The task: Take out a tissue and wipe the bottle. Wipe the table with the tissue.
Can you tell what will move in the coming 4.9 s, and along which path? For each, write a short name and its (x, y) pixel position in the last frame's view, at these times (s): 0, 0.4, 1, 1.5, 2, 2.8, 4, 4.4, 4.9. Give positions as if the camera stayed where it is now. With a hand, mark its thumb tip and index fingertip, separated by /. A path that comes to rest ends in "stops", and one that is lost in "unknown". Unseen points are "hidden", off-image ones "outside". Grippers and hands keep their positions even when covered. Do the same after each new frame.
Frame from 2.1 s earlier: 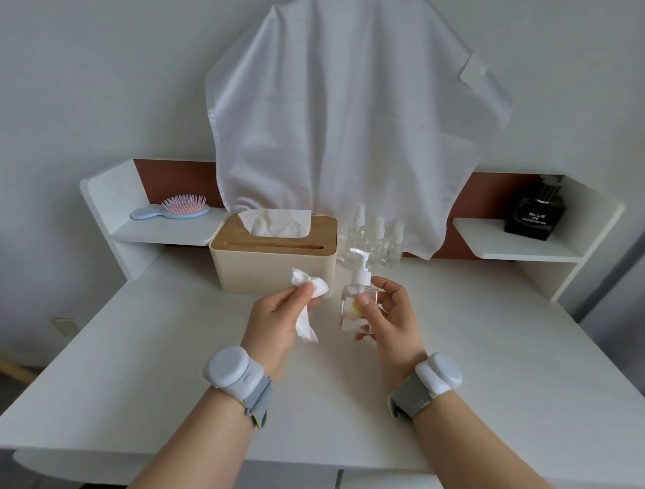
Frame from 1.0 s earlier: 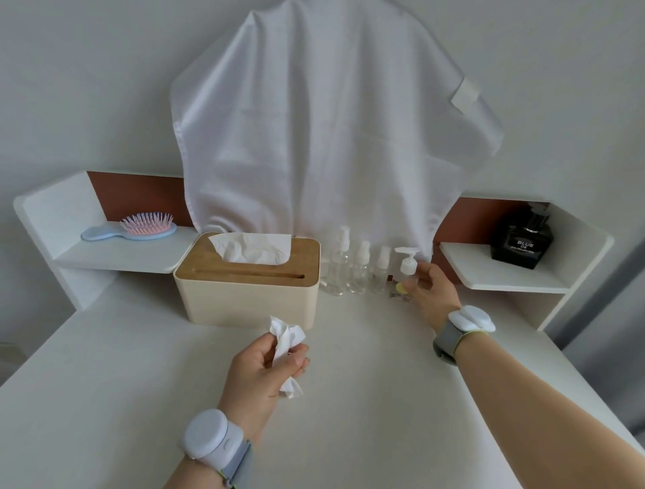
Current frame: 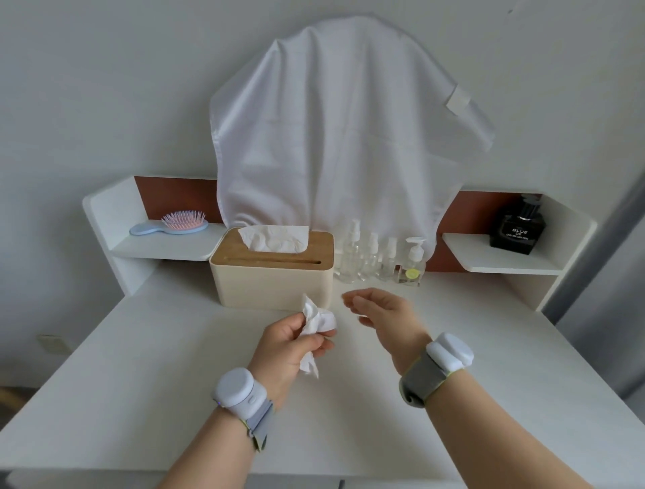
white tissue: (314, 330) (326, 353) (324, 336) (315, 330) (324, 337) (323, 360) (237, 325) (275, 340) (373, 320)
left hand: (320, 340)/(331, 325) (321, 371)/(342, 362) (294, 328)/(307, 324) (268, 312)/(284, 320) (316, 372)/(314, 329) (267, 357)/(271, 322) (167, 354)/(176, 329) (189, 353)/(183, 334) (198, 355)/(196, 339)
right hand: (355, 301)/(344, 296) (334, 322)/(320, 319) (351, 307)/(346, 311) (353, 309)/(345, 314) (363, 307)/(355, 311) (324, 364)/(309, 356) (227, 335)/(208, 313) (271, 350)/(247, 337) (364, 328)/(345, 312)

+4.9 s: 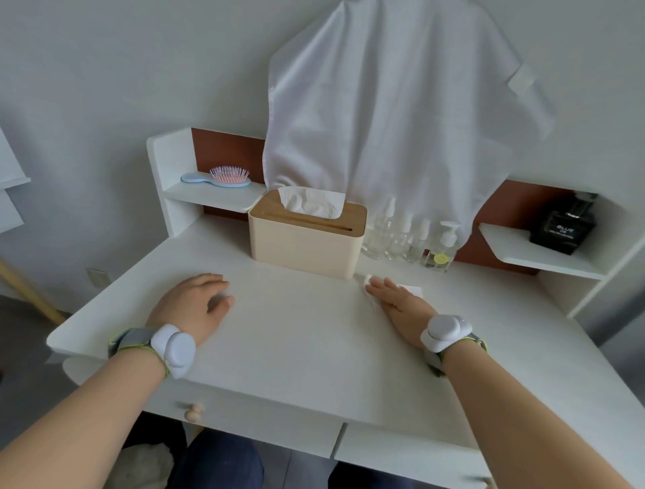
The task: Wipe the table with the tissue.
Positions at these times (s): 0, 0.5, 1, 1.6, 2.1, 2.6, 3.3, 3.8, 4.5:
white tissue: (394, 293) (423, 322) (361, 318) (257, 316) (298, 339) (441, 348) (461, 378) (345, 350) (248, 351)
left hand: (227, 295)/(226, 282) (221, 293)/(223, 280) (206, 315)/(214, 297) (178, 315)/(203, 296) (230, 334)/(246, 316) (292, 350)/(307, 332) (278, 352)/(294, 333) (203, 348)/(224, 322) (191, 350)/(218, 311)
right hand: (384, 299)/(367, 283) (385, 312)/(419, 294) (310, 312)/(356, 293) (203, 340)/(232, 297) (260, 364)/(276, 318) (405, 354)/(417, 319) (392, 362)/(455, 347) (287, 356)/(340, 320) (211, 388)/(222, 334)

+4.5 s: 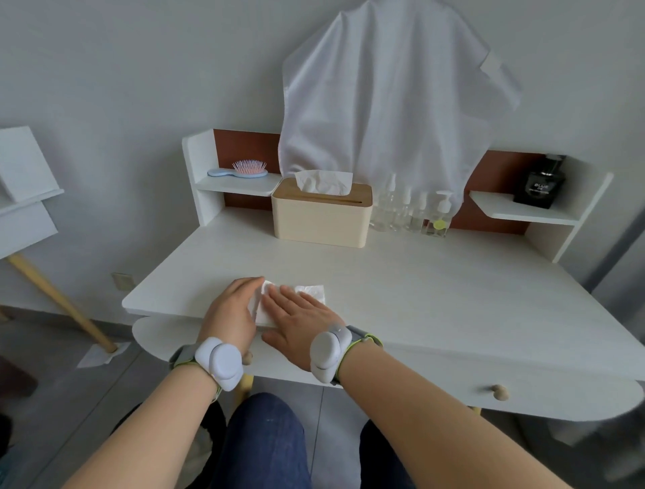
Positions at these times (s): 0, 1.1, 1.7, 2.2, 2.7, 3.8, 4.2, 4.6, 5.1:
white tissue: (288, 300) (454, 306) (419, 319) (415, 323) (401, 324) (319, 316) (263, 305) (254, 281) (284, 252)
left hand: (239, 307)/(258, 275) (291, 313)/(316, 284) (330, 316)/(359, 292) (410, 332)/(415, 301) (429, 355)/(425, 311) (326, 335)/(328, 307) (259, 315)/(266, 290) (250, 290)/(257, 271) (279, 268)/(285, 247)
right hand: (263, 328)/(264, 289) (417, 316)/(432, 284) (383, 338)/(401, 295) (444, 322)/(427, 307) (447, 336)/(432, 304) (358, 304)/(345, 291) (325, 298)/(312, 285) (315, 283)/(305, 268) (340, 273)/(331, 257)

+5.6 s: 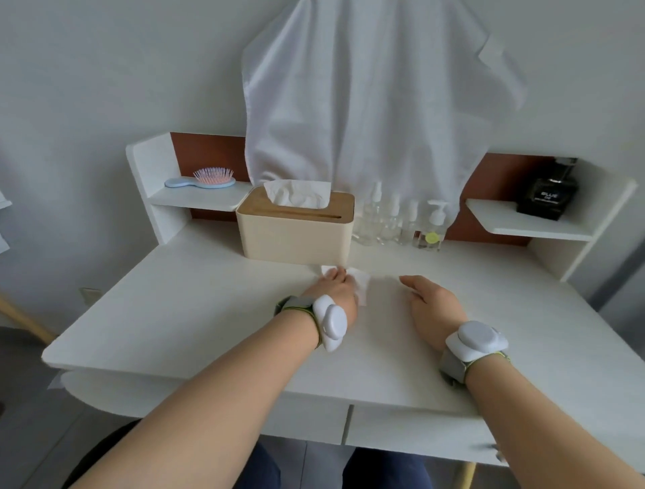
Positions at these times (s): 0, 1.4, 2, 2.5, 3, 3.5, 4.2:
white tissue: (348, 282) (447, 272) (446, 319) (460, 269) (468, 276) (463, 322) (452, 366)
left hand: (346, 290)/(345, 279) (436, 280)/(448, 267) (435, 322)/(453, 314) (454, 275)/(463, 266) (456, 283)/(478, 267) (463, 333)/(479, 313) (461, 386)/(474, 360)
right hand: (415, 294)/(400, 277) (491, 287)/(484, 262) (500, 292)/(492, 266) (490, 284)/(488, 264) (499, 289)/(502, 265) (503, 268)/(496, 265) (460, 295)/(450, 278)

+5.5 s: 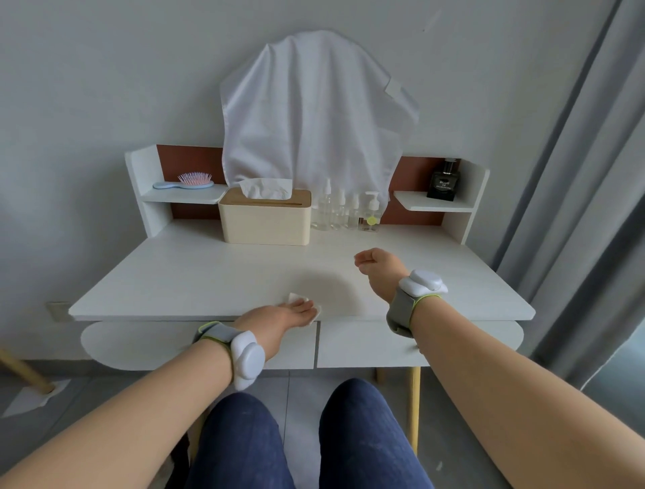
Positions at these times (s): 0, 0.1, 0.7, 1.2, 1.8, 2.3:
white tissue: (303, 307) (293, 306) (207, 315) (163, 346) (74, 444) (69, 428)
left hand: (270, 327)/(319, 296) (259, 328)/(310, 294) (202, 314)/(210, 308) (162, 339)/(164, 326) (60, 448)/(59, 435) (51, 435)/(62, 427)
right hand: (363, 269)/(354, 260) (361, 270)/(352, 261) (318, 266)/(306, 260) (187, 315)/(175, 291) (97, 423)/(98, 419) (124, 409)/(120, 403)

